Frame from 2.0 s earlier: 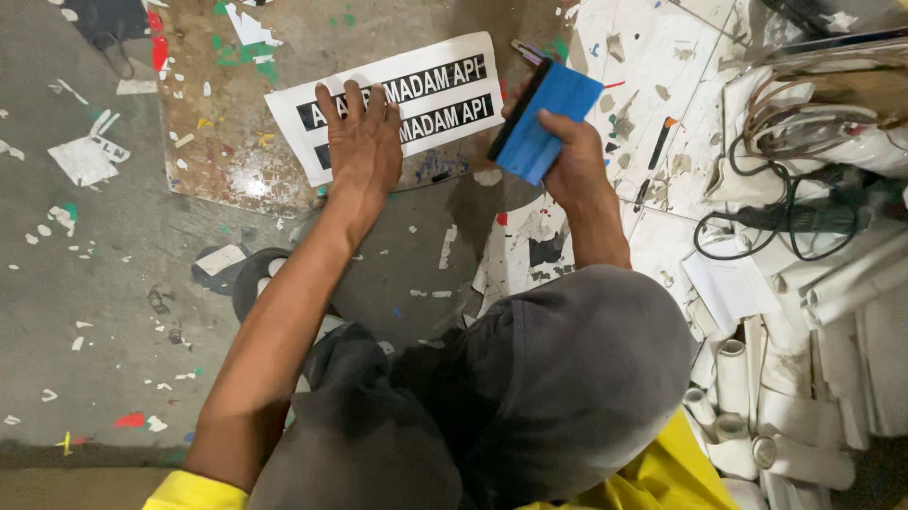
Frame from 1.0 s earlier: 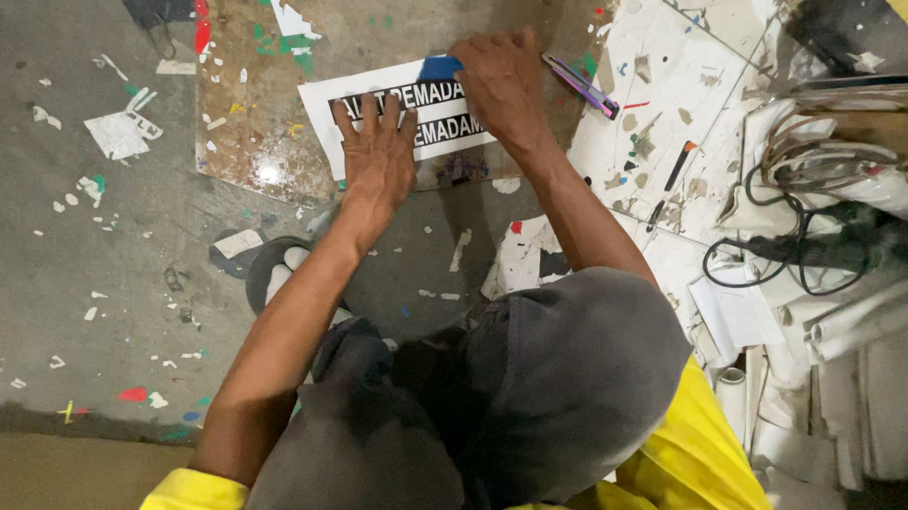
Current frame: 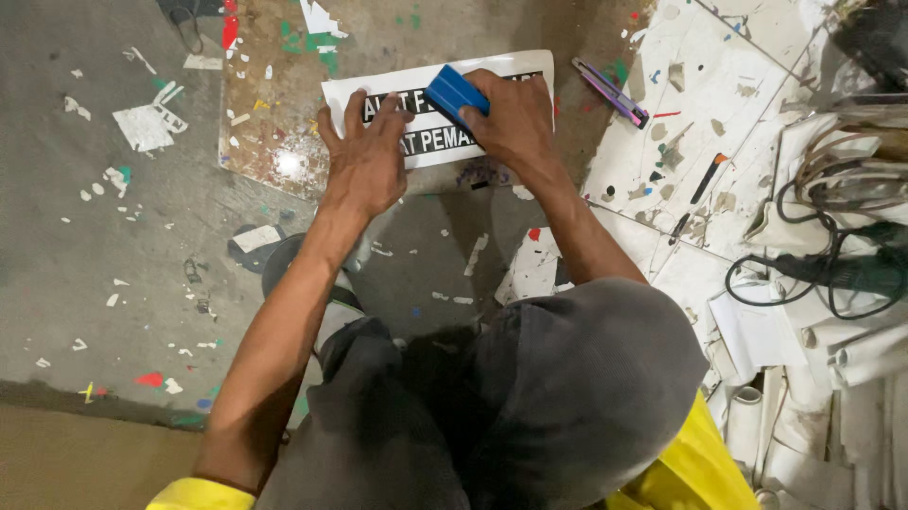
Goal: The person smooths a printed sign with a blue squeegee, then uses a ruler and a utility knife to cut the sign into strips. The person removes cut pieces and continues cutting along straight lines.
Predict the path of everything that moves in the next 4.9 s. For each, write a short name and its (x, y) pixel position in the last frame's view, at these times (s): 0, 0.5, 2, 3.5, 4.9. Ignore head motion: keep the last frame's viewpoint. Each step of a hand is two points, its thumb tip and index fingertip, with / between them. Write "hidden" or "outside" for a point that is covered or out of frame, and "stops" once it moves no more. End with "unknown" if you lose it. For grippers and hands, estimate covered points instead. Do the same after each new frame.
white sign with black lettered stripes: (440, 111) (438, 104) (442, 107) (464, 108) (443, 107)
blue squeegee: (458, 96) (436, 69) (402, 133) (448, 191) (561, 153)
left hand: (395, 154)/(406, 114) (387, 171)/(384, 141) (404, 121)/(388, 124) (444, 192)/(430, 169) (431, 148)/(412, 94)
right hand: (462, 110)/(463, 87) (453, 81)/(448, 70) (448, 155)/(456, 101) (445, 243)/(459, 160) (564, 170)/(588, 143)

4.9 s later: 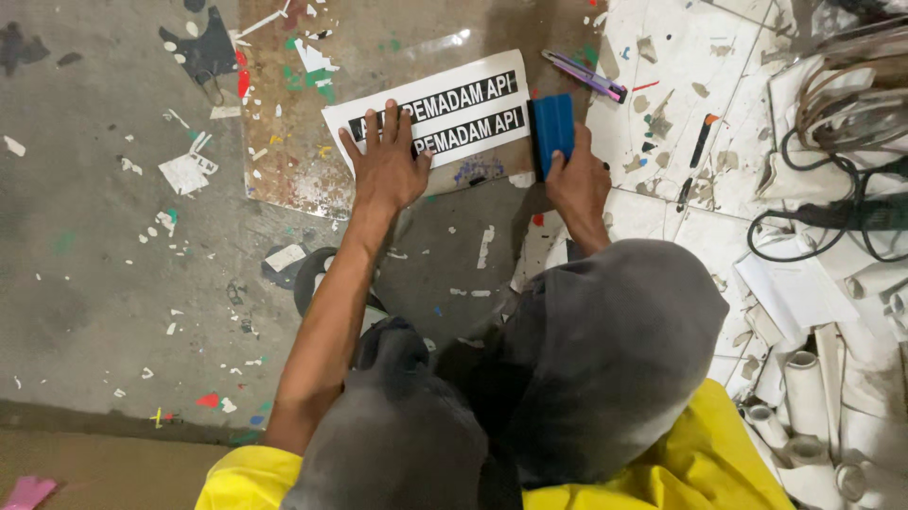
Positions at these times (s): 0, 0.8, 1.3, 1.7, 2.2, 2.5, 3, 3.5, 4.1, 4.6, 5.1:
white sign with black lettered stripes: (428, 113) (433, 103) (433, 103) (435, 98) (437, 96) (439, 91) (435, 90) (435, 92) (432, 90) (441, 93) (444, 91)
blue squeegee: (552, 135) (594, 76) (503, 56) (595, 16) (546, 32) (557, 53) (508, 136) (504, 136) (546, 78) (579, 79) (610, 81)
left hand: (428, 155)/(403, 110) (425, 177)/(417, 135) (430, 175)/(416, 133) (429, 175)/(416, 134) (427, 172)/(414, 133) (428, 173)/(415, 133) (427, 173)/(413, 132) (428, 171)/(412, 132) (427, 171)/(411, 132) (430, 172)/(412, 131) (414, 162)/(399, 131)
right hand: (558, 151)/(577, 120) (603, 88)/(614, 61) (521, 56)/(514, 36) (605, 5)/outside (564, 41)/(575, 13) (580, 58)/(581, 47) (506, 97)/(504, 57) (509, 99)/(520, 52) (546, 85)/(572, 47) unknown

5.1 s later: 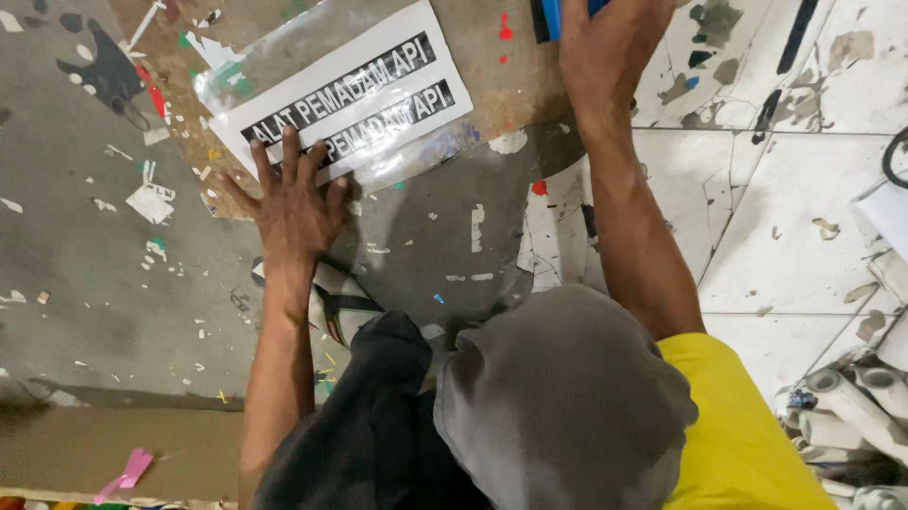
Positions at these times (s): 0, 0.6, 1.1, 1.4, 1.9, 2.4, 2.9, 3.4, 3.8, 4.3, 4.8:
white sign with black lettered stripes: (340, 98) (338, 99) (340, 103) (334, 105) (317, 198) (294, 152) stops
blue squeegee: (565, 11) (581, 32) (581, 32) (581, 32) (547, 31) (540, 34) (562, 69) (358, 303) (205, 325) (246, 288) (246, 288)
purple utility knife: outside outside outside outside outside outside outside outside outside (673, 29) (811, 290)
left hand: (343, 182)/(320, 146) (353, 177)/(313, 144) (356, 178)/(315, 146) (356, 171)/(317, 140) (299, 275)/(272, 248) outside outside (347, 305)/(339, 256) (189, 321)/(204, 300) (186, 270)/(176, 270) (346, 205)/(332, 206)
right hand: outside (440, 85)/(456, 47) (439, 76)/(450, 54) (448, 68)/(460, 47) (551, 91)/(557, 60) (538, 86)/(573, 7) (572, 96)/(597, 76) (576, 268)/(557, 249) (619, 157)/(658, 107) (660, 88)/(681, 71) (784, 316)/(803, 269)

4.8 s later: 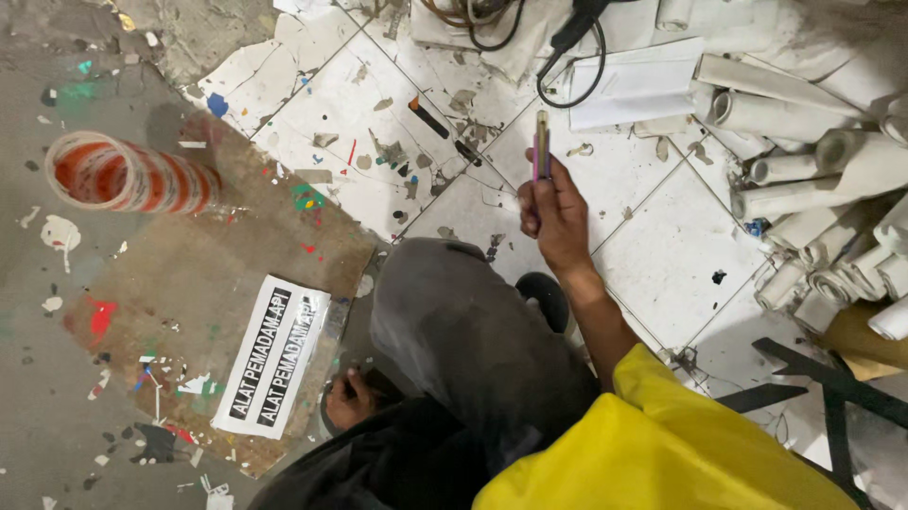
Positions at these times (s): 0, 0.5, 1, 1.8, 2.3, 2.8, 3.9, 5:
purple utility knife: (541, 159) (544, 161) (446, 159) (467, 156) (461, 148) (563, 243) (304, 250) (246, 304)
left hand: (352, 365)/(348, 375) (351, 365)/(347, 373) (367, 357)/(363, 371) (371, 351)/(371, 365) (374, 350)/(376, 367) (384, 352)/(382, 360) (354, 337)/(358, 353) (318, 343)/(341, 362)
right hand: (543, 180)/(529, 155) (550, 176)/(529, 162) (459, 170)/(446, 172) (438, 184)/(447, 174) (429, 169)/(448, 161) (564, 223)/(549, 221) (316, 269)/(303, 253) (266, 316)/(266, 306)

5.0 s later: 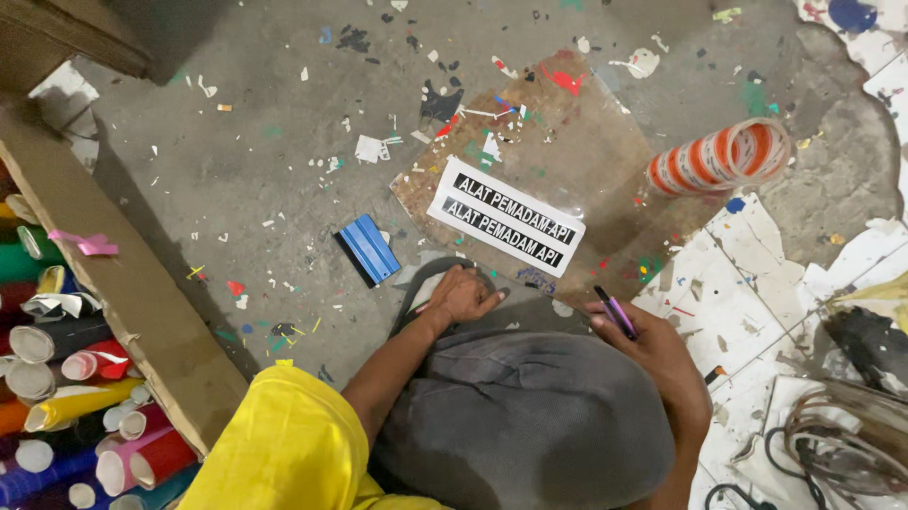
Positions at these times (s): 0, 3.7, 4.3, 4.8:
purple utility knife: (616, 313) (610, 252) stops
left hand: (502, 298)/(473, 307) outside outside outside
right hand: (596, 321)/(593, 311) (594, 262)/(593, 257) stops

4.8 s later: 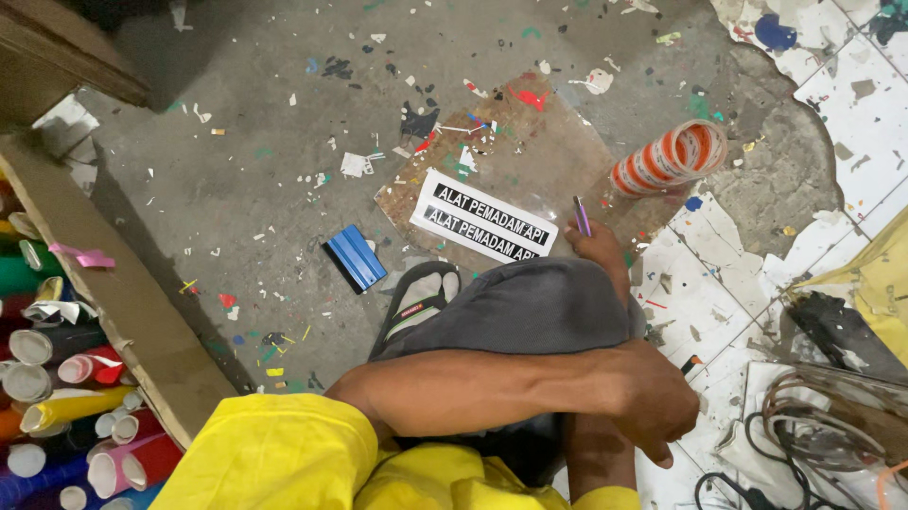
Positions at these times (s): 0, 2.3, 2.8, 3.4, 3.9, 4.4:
white sign with black lettered stripes: (484, 220) (510, 195) (533, 194) (533, 194) (537, 208) (529, 194)
purple utility knife: (582, 218) (545, 243) (583, 258) (662, 316) (638, 347) (538, 295)
long tan ruler: hidden hidden hidden (619, 192) (601, 243) (530, 218)
right hand: (568, 229)/(572, 222) (542, 249)/(548, 218) (572, 259)/(581, 248) (618, 292)/(646, 311) (609, 326)/(624, 344) (531, 295)/(550, 293)

